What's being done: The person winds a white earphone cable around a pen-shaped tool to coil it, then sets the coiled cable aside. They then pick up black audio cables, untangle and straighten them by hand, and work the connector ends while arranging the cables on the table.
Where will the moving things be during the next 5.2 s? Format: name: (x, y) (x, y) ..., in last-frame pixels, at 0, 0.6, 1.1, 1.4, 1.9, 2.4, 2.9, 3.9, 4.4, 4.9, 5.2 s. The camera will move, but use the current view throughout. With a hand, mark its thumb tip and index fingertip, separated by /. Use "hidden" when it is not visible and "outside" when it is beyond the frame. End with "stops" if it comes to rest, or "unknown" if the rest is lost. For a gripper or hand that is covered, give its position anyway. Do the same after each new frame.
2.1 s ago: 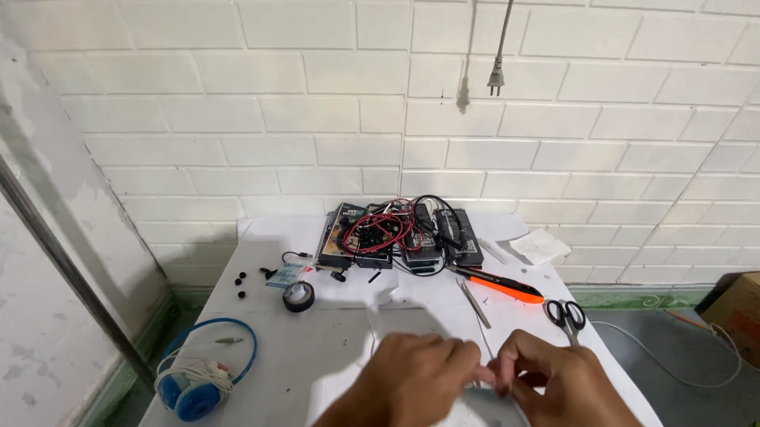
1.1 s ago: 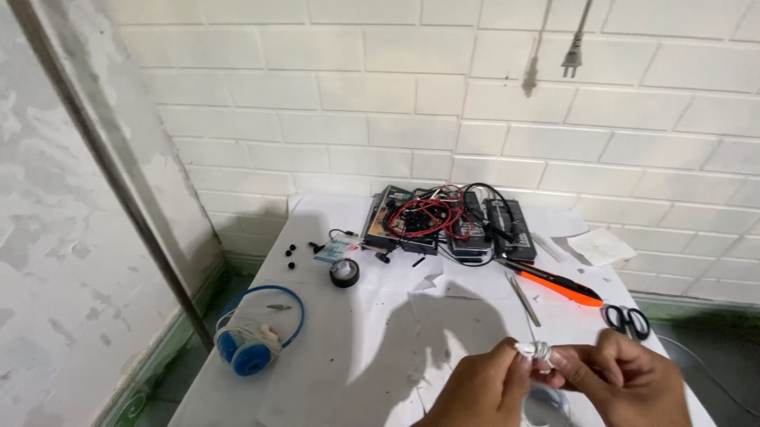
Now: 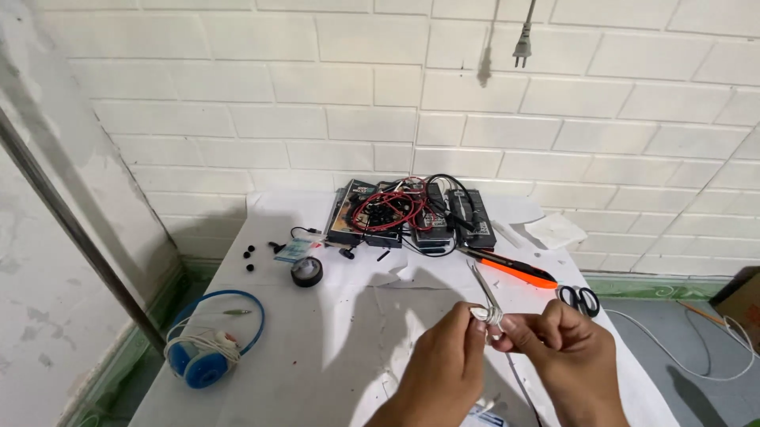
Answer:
white earphones: (488, 317) (487, 321) (482, 330) (476, 332) (464, 301) (461, 280) (490, 252) (501, 314) (494, 355) (515, 323) (501, 330)
left hand: (479, 327)/(483, 329) (494, 335)/(487, 343) (490, 342)/(475, 356) (474, 339)/(462, 359) (457, 307)/(472, 323) (463, 303)/(464, 291) (457, 311)/(475, 317) (491, 347)/(473, 340) (483, 320)/(478, 322) (472, 348)/(465, 353) (505, 342)/(494, 349)
right hand: (510, 333)/(557, 353) (515, 354)/(521, 366) (507, 347)/(500, 321) (484, 355)/(482, 329) (481, 328)/(476, 301) (485, 291)/(482, 266) (502, 271)/(510, 249) (514, 332)/(515, 310) (505, 369)/(501, 350) (530, 342)/(573, 352) (508, 369)/(544, 365)

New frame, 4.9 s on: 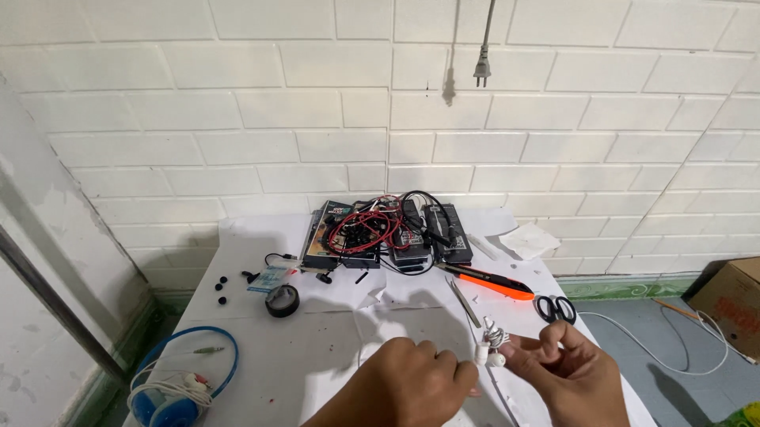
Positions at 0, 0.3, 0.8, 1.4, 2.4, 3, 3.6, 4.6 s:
white earphones: (493, 342) (480, 350) (492, 349) (459, 391) (478, 389) (442, 377) (417, 369) (330, 357)
left hand: (451, 372)/(444, 378) (483, 365)/(472, 374) (463, 358)/(453, 353) (470, 343)/(460, 356) (450, 381)/(454, 377) (480, 407)/(462, 407) (387, 395)/(403, 360) (319, 374)/(324, 358)
right hand: (509, 357)/(551, 365) (490, 387)/(524, 381) (513, 369)/(567, 374) (481, 407)/(521, 407) (499, 401)/(553, 387) (488, 412)/(517, 401) (466, 368)/(478, 367) (359, 382)/(372, 367)

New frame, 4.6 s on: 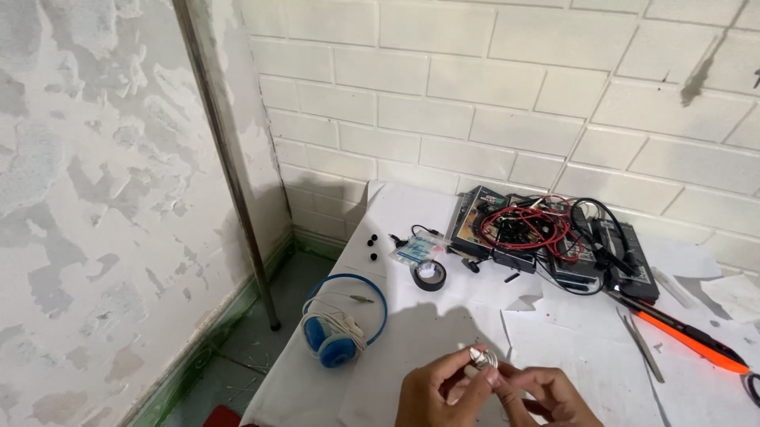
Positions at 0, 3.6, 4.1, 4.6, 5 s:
white earphones: (483, 359) (359, 224) (385, 218) stops
left hand: (490, 379)/(488, 362) (352, 212)/(338, 206) (549, 379)/(553, 352) (612, 389)/(609, 380) (598, 387)/(599, 391)

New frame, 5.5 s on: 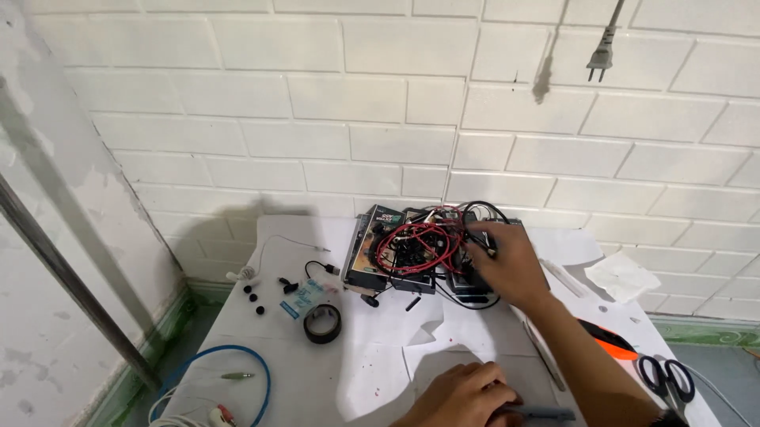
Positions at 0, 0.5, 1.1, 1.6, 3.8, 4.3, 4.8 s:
black earphones with long cable: hidden (433, 218) (455, 190) (448, 176) hidden (600, 131) (723, 74)
red cable: (418, 247) (418, 247) (434, 221) (445, 279) stops
light blue pen-shaped tool: (537, 414) hidden hidden hidden (543, 412) outside outside
left hand: (511, 417)/(509, 403) (511, 407)/(519, 409) (510, 412)/(522, 408) (506, 407)/(518, 407) (513, 397)/(502, 370) (506, 282)/(491, 241) (424, 41)/(443, 41)
right hand: (471, 250)/(471, 230) (437, 222)/(440, 223) (496, 133)/(462, 151) (500, 117)/(443, 154) unknown

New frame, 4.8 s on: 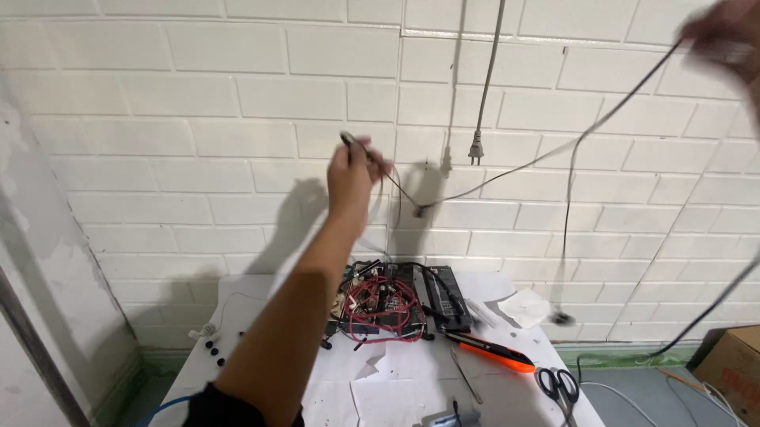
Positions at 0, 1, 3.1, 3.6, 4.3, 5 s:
black earphones with long cable: (522, 166) (429, 202) (572, 195) (449, 347) (387, 379) (389, 371)
left hand: (357, 143)/(371, 143) (466, 101)/(474, 89) (358, 290)/(348, 305) (313, 396)/(320, 391) outside/(269, 421) (373, 395)/(378, 387)
right hand: (703, 43)/(692, 45) (464, 308)/(479, 246) (702, 107)/(672, 106) (513, 248)/(499, 274) (425, 370)/(411, 329) (454, 332)/(444, 309)

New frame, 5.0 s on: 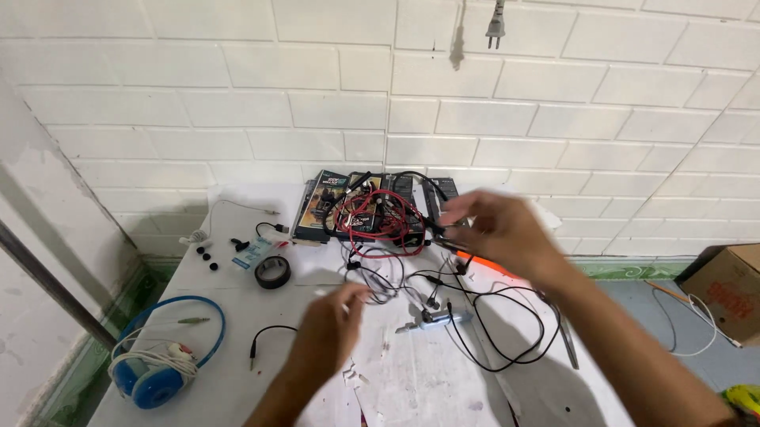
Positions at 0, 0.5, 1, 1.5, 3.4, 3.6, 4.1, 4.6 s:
black earphones with long cable: (380, 279) (329, 270) (335, 265) (398, 123) (572, 144) (565, 97) (648, 92) (563, 85)
thin black earphone cable: (496, 323) (496, 323) (481, 323) (483, 326) (486, 322) (486, 321) (479, 332) (479, 332)
left hand: (364, 302)/(368, 295) (279, 178)/(297, 176) (244, 135)/(263, 108) unknown
right hand: (452, 239)/(444, 215) (569, 202)/(559, 181) (479, 310)/(484, 279) (400, 220)/(399, 250) outside outside outside outside

